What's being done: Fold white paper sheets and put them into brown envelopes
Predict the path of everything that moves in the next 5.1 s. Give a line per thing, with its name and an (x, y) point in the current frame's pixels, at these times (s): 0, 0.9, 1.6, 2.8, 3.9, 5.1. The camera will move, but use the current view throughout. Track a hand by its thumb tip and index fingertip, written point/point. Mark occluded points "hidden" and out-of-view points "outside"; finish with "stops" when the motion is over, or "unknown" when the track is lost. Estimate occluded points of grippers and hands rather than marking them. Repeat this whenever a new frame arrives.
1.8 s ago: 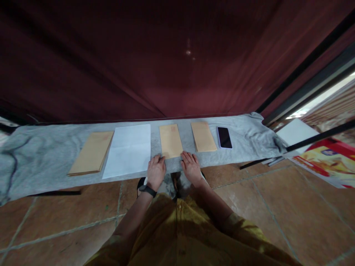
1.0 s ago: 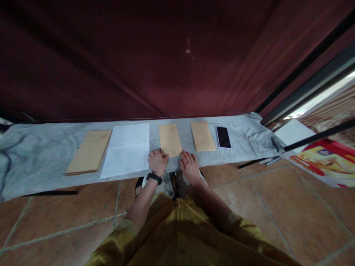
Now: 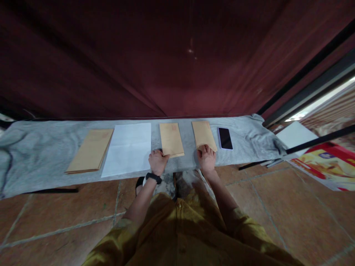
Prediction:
left hand: (168, 156)/(163, 155) (169, 153)/(163, 153) (174, 148)/(173, 151) (177, 159)/(173, 160) (172, 159)/(169, 156) (171, 160)/(168, 153)
right hand: (199, 152)/(202, 147) (197, 150)/(198, 148) (185, 153)/(181, 149) (189, 154)/(190, 157) (190, 158)/(187, 155) (181, 163)/(179, 155)

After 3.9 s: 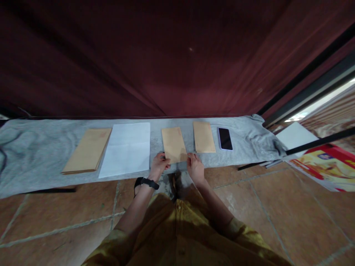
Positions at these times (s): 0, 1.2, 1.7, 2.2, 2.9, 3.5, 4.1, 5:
brown envelope: (174, 145) (174, 144) (173, 144) (174, 144) (187, 134) (204, 136) stops
left hand: (172, 159)/(168, 157) (170, 160)/(167, 154) (170, 161)/(167, 154) (168, 159)/(165, 156) (182, 152)/(179, 151) (198, 147)/(197, 145) (196, 150)/(197, 148) (195, 155)/(195, 146)
right hand: (189, 159)/(187, 155) (180, 163)/(178, 156) (184, 160)/(183, 152) (185, 160)/(186, 152) (199, 152)/(196, 151) (216, 148)/(214, 145) (215, 148)/(213, 148) (216, 150)/(217, 146)

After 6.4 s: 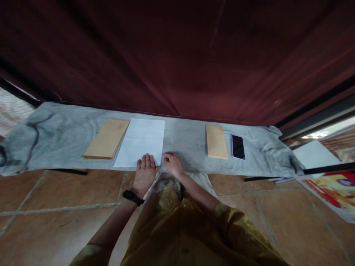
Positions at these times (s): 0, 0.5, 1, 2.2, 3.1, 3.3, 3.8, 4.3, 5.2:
white paper sheet: (143, 141) (142, 141) (142, 142) (142, 140) (143, 140) (143, 140) (145, 140) (175, 144) (183, 148)
left hand: (158, 167)/(153, 157) (158, 166)/(153, 157) (157, 165)/(154, 158) (149, 161)/(150, 160) (150, 161)/(149, 163) (150, 161)/(149, 163) (156, 164)/(152, 152) (153, 160)/(150, 152) (168, 150)/(164, 148)

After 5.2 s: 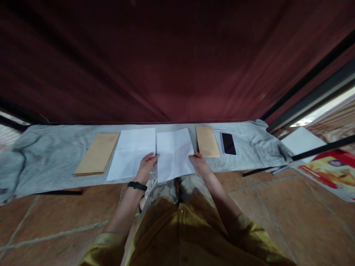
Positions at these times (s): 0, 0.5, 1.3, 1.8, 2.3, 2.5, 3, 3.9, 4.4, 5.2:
white paper sheet: (175, 153) (179, 159) (177, 154) (179, 117) (177, 155) (177, 159) (177, 160) (176, 148) stops
left hand: (159, 157)/(155, 155) (166, 158)/(165, 158) (162, 154)/(160, 154) (157, 138)/(155, 137) (160, 160)/(166, 153) (158, 168)/(168, 160) (158, 171)/(165, 164) (161, 158)/(155, 149) (162, 157)/(157, 148) (178, 155)/(178, 147)
right hand: (188, 157)/(188, 155) (196, 164)/(195, 160) (194, 149)/(193, 147) (199, 131)/(199, 128) (192, 159)/(188, 156) (193, 166)/(188, 160) (193, 172)/(189, 162) (195, 158)/(199, 148) (188, 159)/(184, 153) (179, 157)/(177, 149)

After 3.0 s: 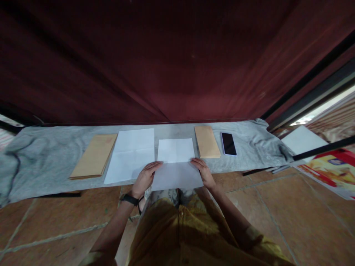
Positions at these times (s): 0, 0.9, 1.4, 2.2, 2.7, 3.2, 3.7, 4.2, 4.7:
white paper sheet: (176, 162) (175, 149) stops
left hand: (157, 173)/(164, 165) (160, 160)/(154, 151) (161, 159)/(156, 149) (178, 156)/(177, 148) (178, 157)/(177, 149) (172, 160)/(166, 151) (172, 159)/(166, 151) (172, 160)/(166, 151) (178, 156)/(178, 147)
right hand: (193, 174)/(189, 163) (195, 159)/(199, 149) (188, 160)/(184, 154) (179, 159)/(176, 150) (180, 158)/(179, 149) (186, 160)/(188, 151) (177, 157)/(175, 150) (177, 152)/(177, 145) (181, 154)/(179, 147)

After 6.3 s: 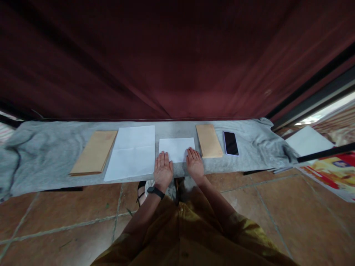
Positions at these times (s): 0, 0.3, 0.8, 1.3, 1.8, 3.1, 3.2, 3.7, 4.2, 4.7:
left hand: (171, 163)/(167, 153) (174, 169)/(170, 158) (180, 173)/(179, 161) (180, 175)/(177, 161) (176, 174)/(169, 162) (183, 149)/(182, 141) (183, 149)/(182, 141) (172, 160)/(168, 151) (164, 156)/(161, 152) (174, 153)/(172, 150)
right hand: (188, 158)/(187, 150) (190, 159)/(188, 151) (183, 166)/(181, 158) (187, 169)/(186, 159) (192, 170)/(193, 160) (183, 166)/(181, 157) (183, 166)/(181, 157) (182, 167)/(182, 157) (183, 167)/(182, 157) (179, 161)/(179, 152)

